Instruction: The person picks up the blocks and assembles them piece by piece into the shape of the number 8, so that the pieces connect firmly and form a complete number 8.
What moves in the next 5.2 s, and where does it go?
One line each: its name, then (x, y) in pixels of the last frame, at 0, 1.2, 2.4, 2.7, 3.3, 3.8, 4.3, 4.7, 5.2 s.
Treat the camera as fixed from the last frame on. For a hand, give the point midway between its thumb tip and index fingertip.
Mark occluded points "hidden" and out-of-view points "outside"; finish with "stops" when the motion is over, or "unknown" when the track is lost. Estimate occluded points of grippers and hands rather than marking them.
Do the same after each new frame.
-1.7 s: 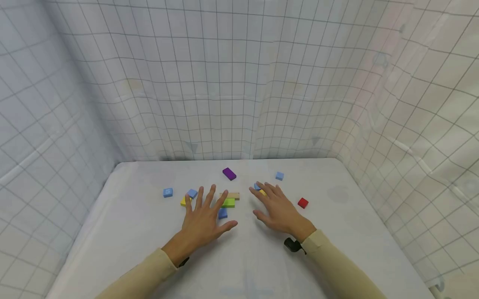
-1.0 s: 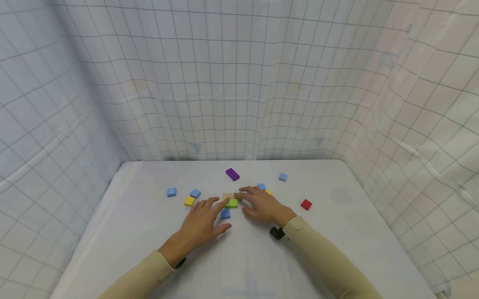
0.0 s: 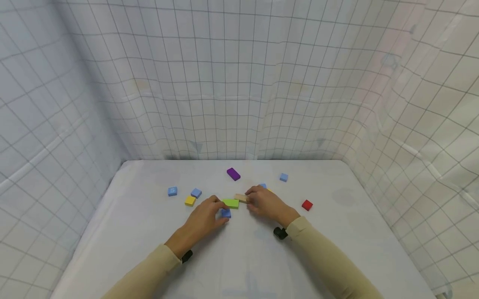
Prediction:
long natural wood block: (242, 199) (253, 214) (253, 219) stops
blue square block: (226, 213) (228, 215) (240, 214) stops
left hand: (220, 216) (221, 216) (233, 215) stops
right hand: (240, 204) (247, 215) (246, 220) stops

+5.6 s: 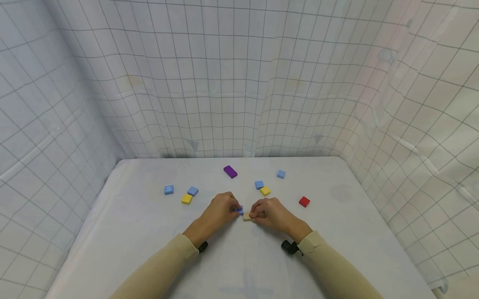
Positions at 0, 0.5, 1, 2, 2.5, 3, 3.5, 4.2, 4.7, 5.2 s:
yellow square block: (186, 199) (186, 199) (186, 198) (187, 198) (189, 200) (196, 203) (205, 208) (219, 216) (226, 219) (231, 221)
left hand: (233, 211) (227, 208) (204, 200) (183, 201) (186, 202) (192, 205) (201, 210) (215, 217) (221, 222) (225, 224)

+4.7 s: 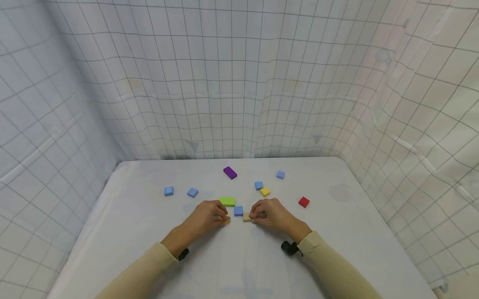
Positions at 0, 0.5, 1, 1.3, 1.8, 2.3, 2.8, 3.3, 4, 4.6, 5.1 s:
yellow square block: (225, 219) (231, 221) (236, 222) (239, 223) stops
left hand: (220, 222) (225, 224) (230, 227) (232, 226) (234, 227) (234, 228) (232, 226) stops

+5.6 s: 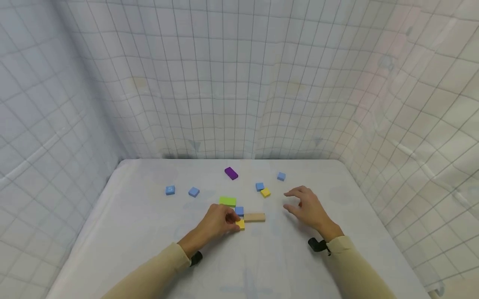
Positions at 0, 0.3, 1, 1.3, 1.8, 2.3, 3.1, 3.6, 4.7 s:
red square block: (305, 203) (305, 203) (304, 203) (302, 204) (295, 206) (285, 207) (277, 209) (272, 210) (268, 211)
right hand: (277, 201) (291, 200) (294, 205) (294, 206) (286, 209) (278, 210) (270, 213) (265, 212) (261, 211)

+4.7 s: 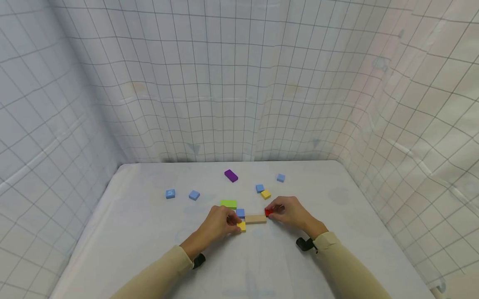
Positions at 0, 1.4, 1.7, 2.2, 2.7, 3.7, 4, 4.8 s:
yellow square block: (266, 194) (266, 194) (266, 194) (265, 194) (267, 195) (280, 201) (285, 207) (287, 220)
right hand: (261, 213) (260, 203) (259, 196) (255, 196) (257, 197) (272, 203) (277, 208) (279, 223)

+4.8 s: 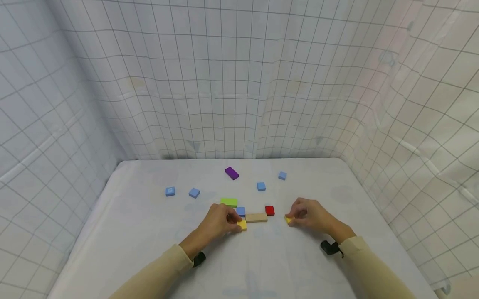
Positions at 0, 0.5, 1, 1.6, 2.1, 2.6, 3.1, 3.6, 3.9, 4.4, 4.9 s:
yellow square block: (289, 219) (286, 223) (283, 224) (278, 223) (274, 223) stops
right hand: (281, 222) (278, 226) (274, 226) (268, 226) (266, 225) (265, 226) (264, 226) (264, 226) (263, 225) (263, 225) (265, 221)

